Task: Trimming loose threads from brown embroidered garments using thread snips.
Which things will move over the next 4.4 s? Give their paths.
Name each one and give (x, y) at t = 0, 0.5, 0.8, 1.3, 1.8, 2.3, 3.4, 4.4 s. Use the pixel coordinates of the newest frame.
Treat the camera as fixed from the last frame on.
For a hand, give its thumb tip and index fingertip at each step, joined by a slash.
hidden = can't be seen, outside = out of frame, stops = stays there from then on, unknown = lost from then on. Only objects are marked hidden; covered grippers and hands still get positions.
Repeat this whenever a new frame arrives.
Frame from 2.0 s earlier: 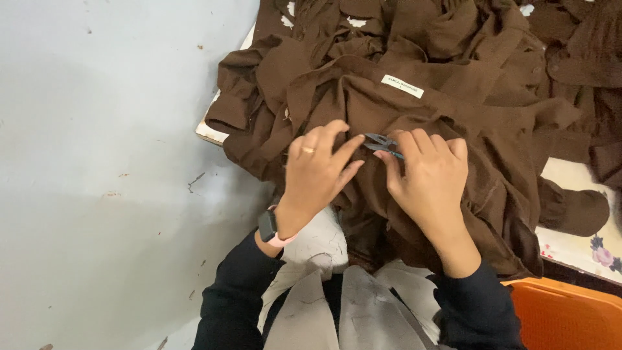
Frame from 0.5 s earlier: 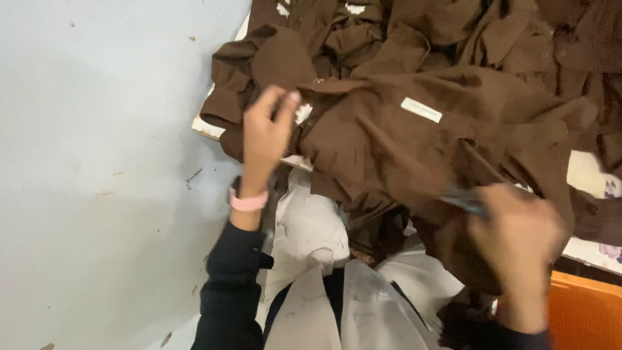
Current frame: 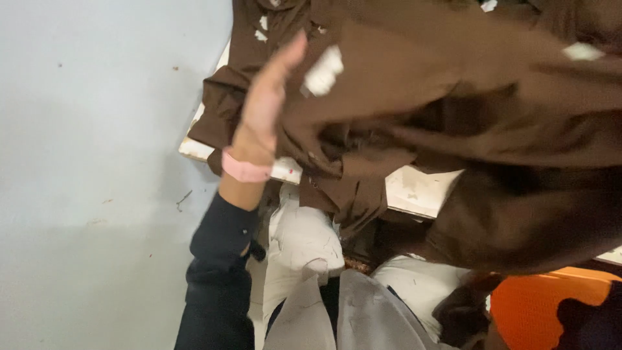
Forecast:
teal thread snips: (438, 196) (432, 190) (428, 186) (493, 149) (388, 135) (385, 164) (383, 182) (414, 204)
brown embroidered garment: (437, 122) (429, 148) (429, 145) (427, 147) (432, 162) (430, 147) (431, 154) (438, 154)
left hand: (296, 57)/(303, 39) (305, 89)/(311, 86) (368, 162)/(369, 154) (354, 190)/(347, 182) (356, 177)/(360, 154) (359, 147)/(359, 147) (397, 235)/(387, 236) (362, 170)/(361, 180)

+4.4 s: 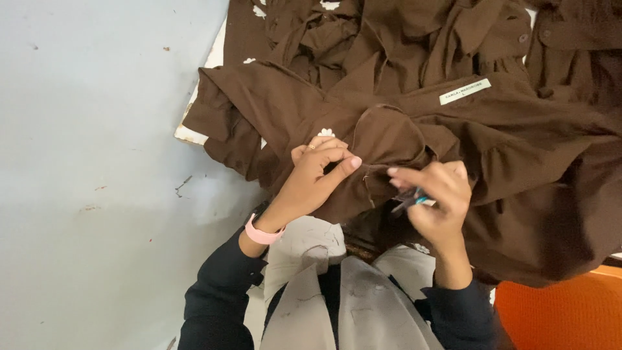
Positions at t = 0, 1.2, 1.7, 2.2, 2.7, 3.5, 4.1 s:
teal thread snips: (414, 199) (380, 238) (425, 240) (397, 209) (434, 188) (391, 196) (400, 238)
brown embroidered garment: (442, 146) (432, 159) (425, 156) stops
left hand: (359, 162)/(359, 173) (342, 195)/(341, 207) (339, 193)/(336, 206) (342, 196)/(338, 209) (351, 240)/(332, 243) (347, 191)/(333, 156) (340, 190)/(329, 149)
right hand: (391, 180)/(389, 173) (368, 205)/(366, 202) (396, 237)/(407, 220) (382, 215)/(392, 203) (403, 197)/(436, 164) (382, 196)/(389, 186) (379, 230)/(370, 228)

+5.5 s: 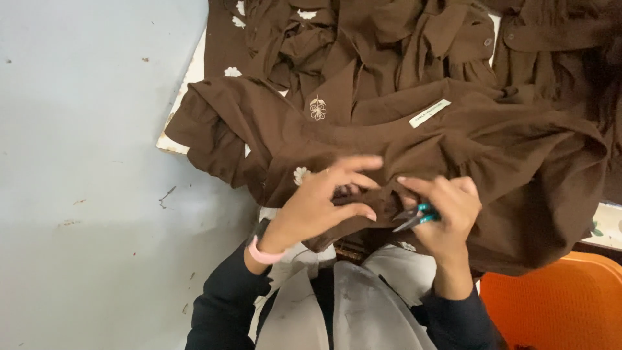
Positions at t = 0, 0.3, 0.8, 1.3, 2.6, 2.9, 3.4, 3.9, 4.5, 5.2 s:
teal thread snips: (416, 216) (377, 248) (406, 245) (389, 164) (521, 167) (480, 183) (428, 189) (422, 171) (400, 183) (444, 169)
brown embroidered garment: (418, 165) (414, 174) (409, 175) (414, 178) (421, 182) (421, 181) (418, 179) (414, 174) (419, 165) (412, 172)
left hand: (371, 199)/(374, 156) (330, 220)/(326, 227) (313, 162)/(309, 148) (325, 168)/(316, 134) (381, 188)/(370, 146) (388, 182)/(372, 170) (376, 193)/(396, 188) (364, 185)/(381, 152) (368, 188)/(382, 153) (371, 196)/(368, 125)
right hand: (398, 193)/(404, 180) (387, 213)/(392, 232) (377, 232)/(385, 220) (352, 159)/(352, 141) (474, 143)/(481, 150) (440, 158)/(457, 151) (397, 159)/(402, 167) (390, 178)/(419, 164) (380, 177)/(399, 184) (398, 173)/(419, 141)

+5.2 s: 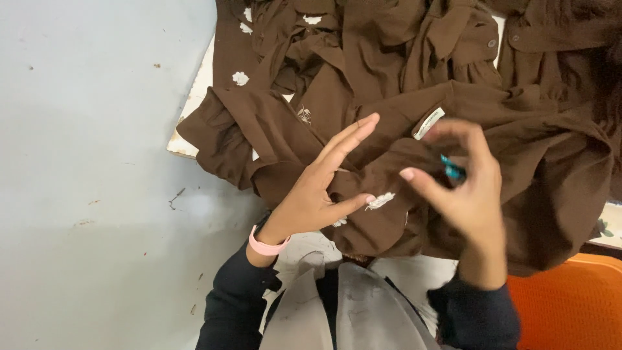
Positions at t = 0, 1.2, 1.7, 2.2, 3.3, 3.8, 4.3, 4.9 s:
teal thread snips: (451, 168) hidden hidden hidden (404, 202) (479, 171) (424, 184) (410, 182)
brown embroidered garment: (418, 170) (424, 122) (426, 150) (430, 157) (444, 158) (450, 159) (448, 155) (445, 154)
left hand: (377, 194)/(374, 125) (146, 28)/(164, 29) (189, 119)/(192, 119) (312, 157)/(293, 122) (370, 184)/(350, 150) (373, 191)/(366, 179) (385, 189)/(350, 183) (387, 191)/(350, 184)
right hand: (405, 172)/(425, 140) outside unknown

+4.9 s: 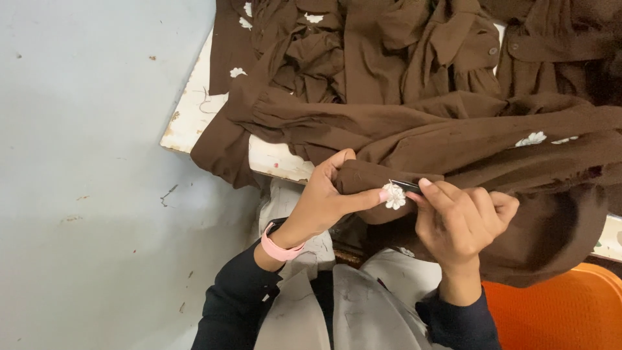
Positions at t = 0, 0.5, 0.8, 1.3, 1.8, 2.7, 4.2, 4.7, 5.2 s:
teal thread snips: (410, 187) (452, 193) (425, 192) (409, 191) (453, 194) (429, 197) (484, 188) (430, 183) (529, 183)
brown embroidered garment: (447, 160) (449, 163) (449, 162) (446, 164) (444, 163) (442, 160) (437, 173) (457, 109) (455, 111)
left hand: (387, 195)/(350, 187) (385, 200)/(349, 192) (385, 196)/(341, 186) (387, 201)/(349, 190) (382, 200)/(347, 193) (386, 206)/(356, 199) (409, 166)/(410, 152) (414, 9)/(384, 44) (330, 35)/(334, 33)
right hand: (417, 186)/(424, 185) (441, 186)/(436, 185) (421, 188)/(433, 180) (417, 191)/(420, 188) (451, 192)/(437, 185) (401, 199)/(414, 180) (465, 149)/(452, 159) (450, 161)/(476, 138) unknown

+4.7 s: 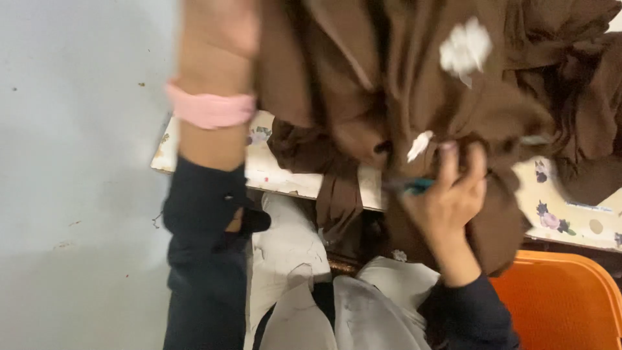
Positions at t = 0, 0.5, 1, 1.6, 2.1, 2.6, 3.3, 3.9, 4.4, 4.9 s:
teal thread snips: (412, 186) (503, 180) (570, 176) (401, 206) (359, 197) (352, 194) (345, 217) (375, 199) (393, 189) (378, 195)
brown embroidered garment: (428, 117) (428, 119) (425, 142) (413, 154) (412, 153) (406, 151) (384, 146) (414, 155) (426, 152) (432, 153)
left hand: (380, 34)/(357, 64) (309, 57)/(313, 55) (331, 183)/(324, 150) (322, 217)/(330, 185) (336, 193)/(335, 169) (346, 207)/(339, 174) (298, 225)/(275, 204) (318, 218)/(285, 180) (361, 192)/(351, 184) (366, 189)/(359, 191)

